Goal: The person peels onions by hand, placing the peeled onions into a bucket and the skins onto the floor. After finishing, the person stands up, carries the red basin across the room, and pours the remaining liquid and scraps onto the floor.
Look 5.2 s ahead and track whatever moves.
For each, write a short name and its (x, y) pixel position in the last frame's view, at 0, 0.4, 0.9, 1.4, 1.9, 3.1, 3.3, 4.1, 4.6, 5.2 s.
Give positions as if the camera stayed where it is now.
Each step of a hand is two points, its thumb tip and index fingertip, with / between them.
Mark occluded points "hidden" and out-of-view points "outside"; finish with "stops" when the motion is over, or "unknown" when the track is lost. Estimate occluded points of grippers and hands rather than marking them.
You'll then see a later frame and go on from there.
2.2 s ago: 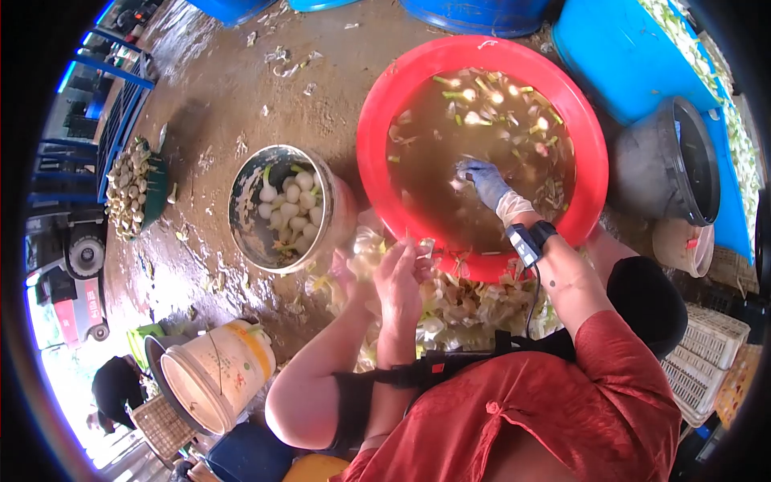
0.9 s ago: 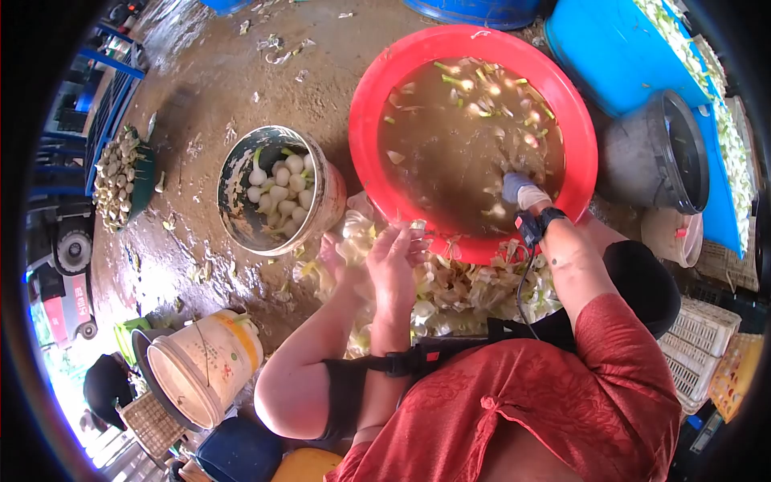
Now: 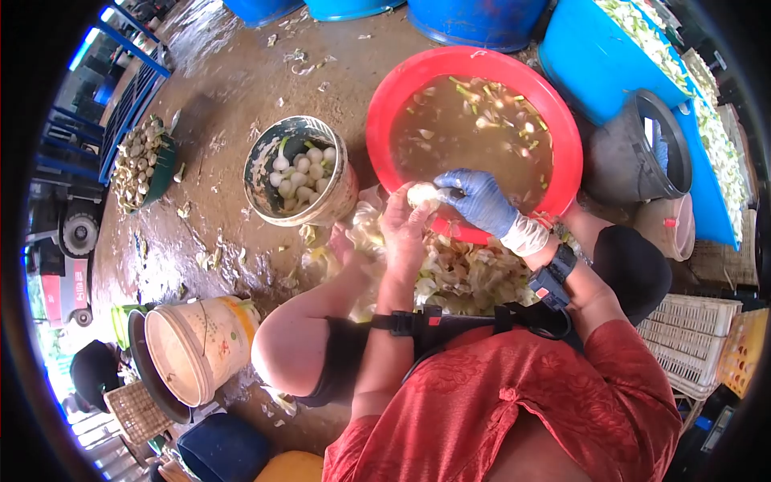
white onion with green stem: (423, 195) (428, 201) (431, 205) (430, 206) (435, 209) (426, 217) (415, 219) (419, 230) (430, 229) (380, 207)
left hand: (425, 203)/(417, 185) (434, 212)/(427, 189) (427, 205)/(424, 184) (454, 216)/(424, 194) (452, 223)/(434, 197) (429, 211)/(431, 204) (397, 202)/(416, 191) (408, 212)/(428, 193) (418, 211)/(436, 195) (386, 199)/(377, 196)
right hand: (443, 194)/(439, 183) (446, 194)/(447, 191) (444, 190)/(438, 180) (426, 187)/(430, 189) (449, 198)/(441, 191) (454, 194)/(454, 180) (468, 199)/(469, 186) (432, 239)/(428, 215) (449, 211)/(449, 211) (460, 259)/(460, 256)

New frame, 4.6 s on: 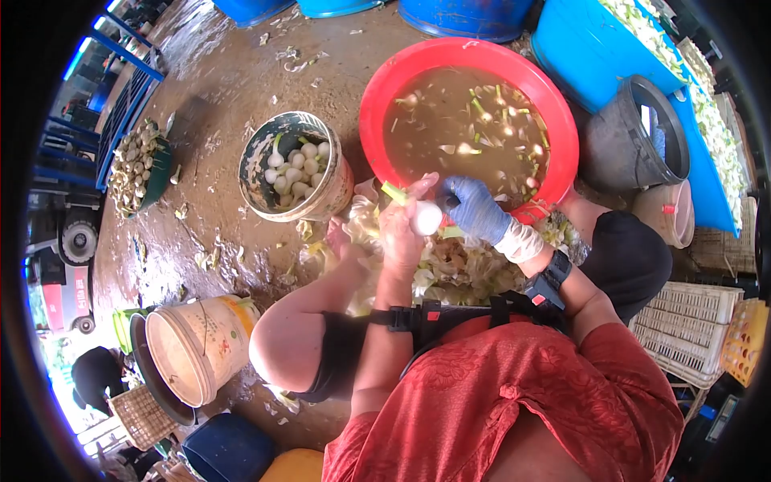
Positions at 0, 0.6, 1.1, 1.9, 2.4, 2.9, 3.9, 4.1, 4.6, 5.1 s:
white onion with green stem: (424, 217) (374, 198) hidden hidden hidden hidden hidden hidden hidden hidden
white onion with short green stem: (465, 149) (465, 149) (442, 134) (369, 107) (373, 202) (364, 221) (393, 217) (381, 215) (409, 221) (386, 198)
left hand: (411, 199)/(429, 183) (380, 190)/(371, 187) (386, 184)/(397, 181) (404, 184)/(412, 180) (421, 197)/(399, 180) (397, 194)/(399, 187) (424, 203)/(416, 183) (423, 205)/(411, 183) (436, 212)/(427, 189) (392, 193)/(391, 187)
right hand: (443, 199)/(443, 199) (457, 249)/(457, 246) (457, 151)/(458, 126) (425, 184)/(417, 172) (414, 169)/(421, 187) (419, 187)/(422, 193) (435, 185)/(443, 177) (432, 208)/(425, 194) (440, 192)/(438, 185) (435, 226)/(433, 221)

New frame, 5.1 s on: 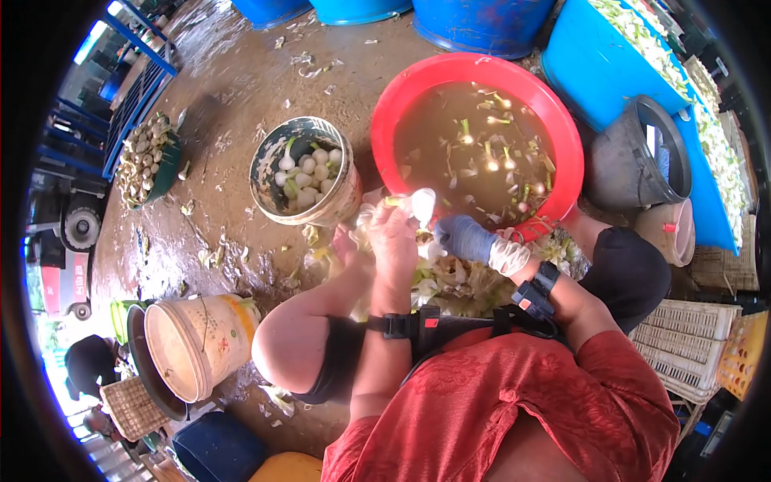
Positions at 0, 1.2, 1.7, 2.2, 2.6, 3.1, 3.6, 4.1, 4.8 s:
large white onion with green stem: hidden (453, 191) (415, 202) (429, 205) (425, 211) (476, 224) (496, 231) (502, 205) (494, 204)
left hand: (403, 203)/(402, 197) (408, 196)/(410, 198) (420, 211)/(398, 198) (422, 214)/(417, 208) (400, 206)/(426, 201) (491, 244)/(472, 218) (509, 246)/(487, 216) (491, 203)/(501, 194) (493, 187)/(506, 205)
right hand: (441, 237)/(440, 232) (451, 173)/(450, 176) (421, 181)/(418, 182) (448, 178)/(441, 185) (463, 180)/(456, 182) (490, 224)/(487, 218) (508, 210)/(503, 216) (511, 205)/(511, 192) (500, 203)/(502, 200)

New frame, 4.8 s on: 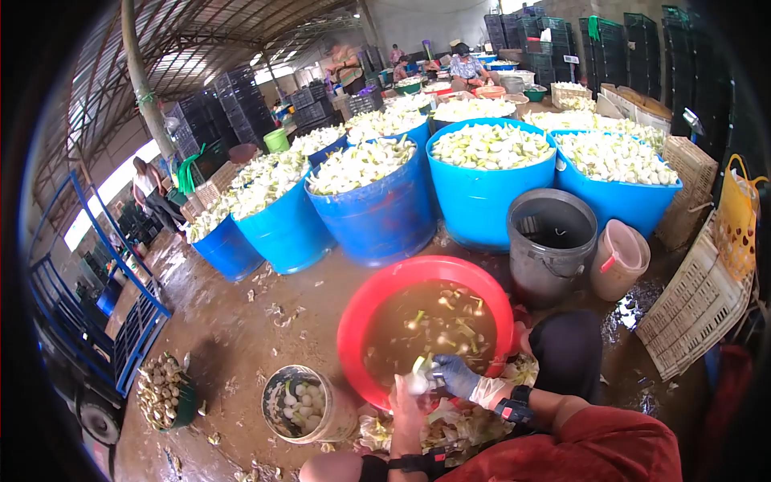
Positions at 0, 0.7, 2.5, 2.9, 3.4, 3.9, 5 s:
large white onion with green stem: (418, 382) (395, 409) (295, 395) hidden hidden hidden hidden
small white onion with green stem: hidden hidden hidden (429, 373) (376, 396) (390, 400) (382, 401)
left hand: (403, 376)/(424, 379) (405, 415)/(383, 397) (327, 411)/(342, 400) (371, 393)/(374, 390) (383, 396)/(374, 390) (400, 402)/(382, 395) (382, 402)/(377, 395)
right hand: (426, 378)/(427, 375) (414, 401)/(410, 395) (417, 414)/(425, 414) (427, 380)/(427, 381) (378, 379)/(377, 386) (384, 392)/(390, 391) (393, 394)/(397, 398)

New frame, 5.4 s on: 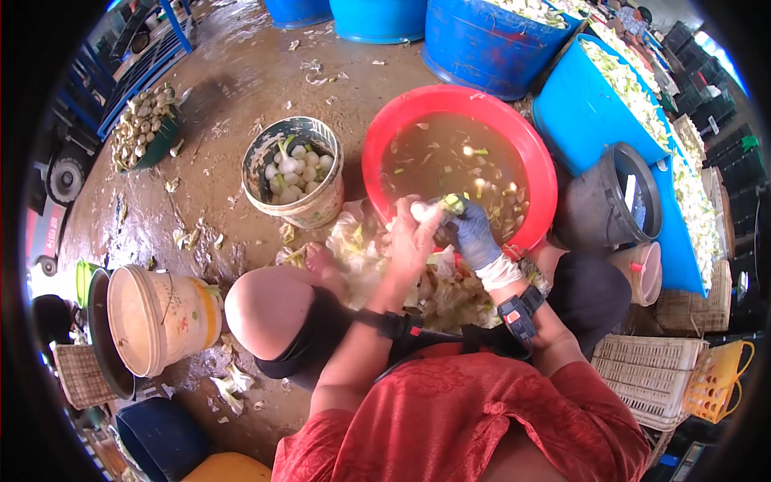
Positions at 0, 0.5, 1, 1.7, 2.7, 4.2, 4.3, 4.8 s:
small white onion with green stem: hidden hidden hidden hidden (461, 208) (430, 212) (427, 212) (423, 210)
left hand: (425, 202)/(424, 205) (425, 207)/(420, 209) (431, 232)/(419, 206) (429, 230)/(435, 219) (390, 191)/(397, 190) (433, 214)/(422, 204) (432, 213)/(421, 204) (413, 202)/(423, 204)
right hand: (438, 218)/(436, 208) (436, 222)/(436, 210) (431, 227)/(428, 204) (449, 197)/(444, 200) (463, 199)/(462, 180) (439, 196)/(436, 208) (439, 196)/(435, 207) (435, 220)/(436, 207)

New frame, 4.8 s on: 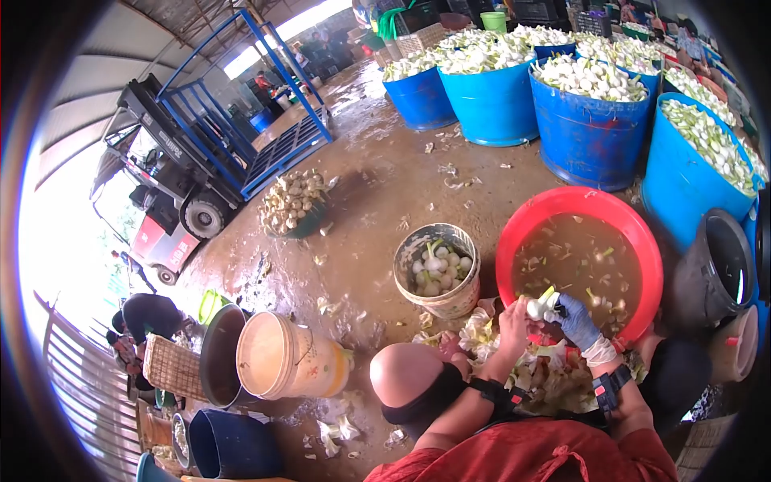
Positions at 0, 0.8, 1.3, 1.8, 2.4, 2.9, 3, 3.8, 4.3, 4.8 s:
small white onion with green stem: (537, 308) (538, 312) (533, 318) (476, 281) hidden hidden hidden hidden hidden hidden
round white onion with green stem: hidden hidden hidden hidden (570, 319) (536, 294) (534, 298) (528, 311) (530, 312) (528, 304)
left hand: (529, 302)/(538, 303) (542, 316)/(542, 303) (525, 303)/(537, 303) (456, 282)/(480, 272) (524, 292)/(528, 294) (538, 300)/(537, 292) (538, 304)/(534, 293) (515, 303)/(526, 304) (520, 302)/(533, 311) (530, 308)/(532, 304)
right hand: (546, 316)/(548, 306) (557, 303)/(560, 298) (564, 311)/(565, 305) (537, 379)/(536, 373) (572, 320)/(573, 313) (549, 277)/(534, 282) (543, 287)/(538, 289) (542, 307)/(538, 308) (544, 308)/(542, 307) (555, 296)/(555, 296)

